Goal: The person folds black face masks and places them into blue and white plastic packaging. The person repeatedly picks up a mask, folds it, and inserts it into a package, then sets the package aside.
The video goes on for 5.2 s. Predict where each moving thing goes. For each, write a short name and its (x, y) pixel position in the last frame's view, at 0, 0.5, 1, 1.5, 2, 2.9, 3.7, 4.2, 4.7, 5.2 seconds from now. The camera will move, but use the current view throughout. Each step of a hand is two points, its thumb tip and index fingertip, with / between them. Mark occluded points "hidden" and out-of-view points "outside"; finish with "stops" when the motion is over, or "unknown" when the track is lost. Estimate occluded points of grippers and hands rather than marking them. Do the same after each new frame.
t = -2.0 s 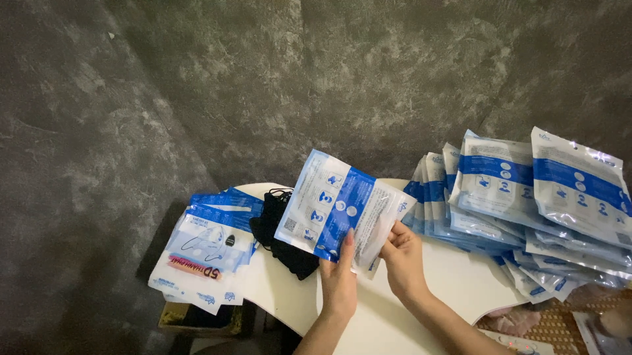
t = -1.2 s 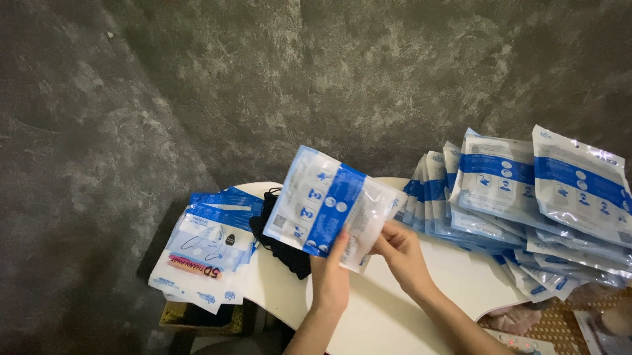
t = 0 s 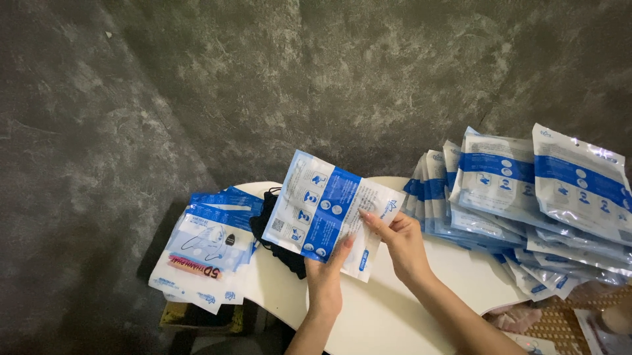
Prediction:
blue and white mask package: (333, 214) (338, 223) (538, 129) (524, 179) stops
small stack of black face masks: hidden hidden hidden hidden hidden (333, 205) (357, 208) (313, 187) (312, 189) (339, 206)
left hand: (349, 239)/(321, 216) (368, 253)/(334, 220) (338, 243)/(356, 238) (315, 238)/(332, 231) (293, 263)/(286, 231) (297, 212)/(306, 210) (317, 207)/(330, 201) (290, 191)/(295, 192) (290, 185)/(293, 186) (310, 198)/(308, 200)
right hand: (365, 216)/(360, 214) (367, 219)/(360, 216) (545, 175)/(548, 121) (470, 215)/(489, 163) (433, 226)/(436, 187) (353, 218)/(360, 177) (361, 199)/(358, 201) (355, 229)/(338, 208) (345, 249)/(333, 246) (372, 210)/(363, 199)

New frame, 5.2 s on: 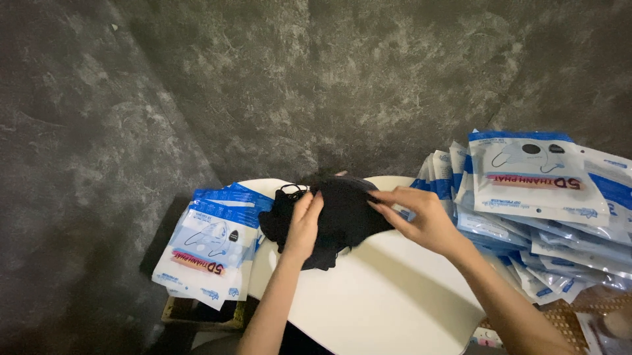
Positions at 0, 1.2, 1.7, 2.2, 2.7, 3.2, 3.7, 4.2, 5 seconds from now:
pile of black face masks: (301, 237) (362, 232) (354, 228) stops
small stack of black face masks: (344, 205) (335, 188) (349, 173) (348, 173) (344, 174) (328, 168) (333, 166) (343, 174) (327, 163)
left hand: (314, 196)/(313, 198) (314, 183)/(315, 179) (336, 158)/(337, 163) (336, 172)/(342, 162) (331, 165)/(332, 160) (308, 162)/(309, 153) (315, 163)/(316, 153) (328, 163)/(331, 156) (317, 166)/(315, 159)
right hand: (378, 210)/(369, 198) (355, 262)/(347, 229) (361, 176)/(370, 173) (341, 151)/(359, 146) (351, 152)/(362, 139) (356, 276)/(353, 231) (395, 217)/(386, 214) (370, 152)/(366, 148) (377, 251)/(358, 233)

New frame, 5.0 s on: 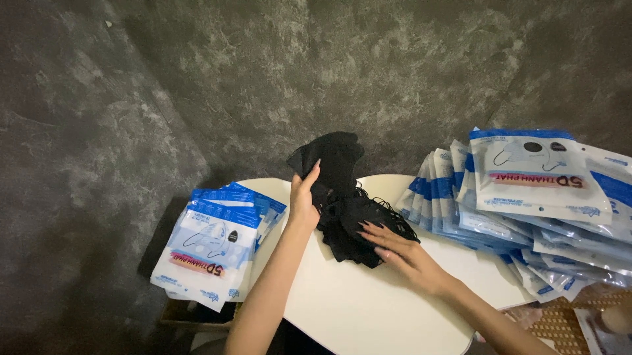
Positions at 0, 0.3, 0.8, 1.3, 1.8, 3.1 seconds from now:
small stack of black face masks: (328, 163) (328, 163) (327, 162) (325, 161) (345, 173) (325, 167)
right hand: (380, 253)/(361, 234) (388, 233)/(368, 232) (397, 233)/(384, 217) (401, 238)/(395, 219) (398, 172)/(409, 160) (374, 253)/(365, 238)

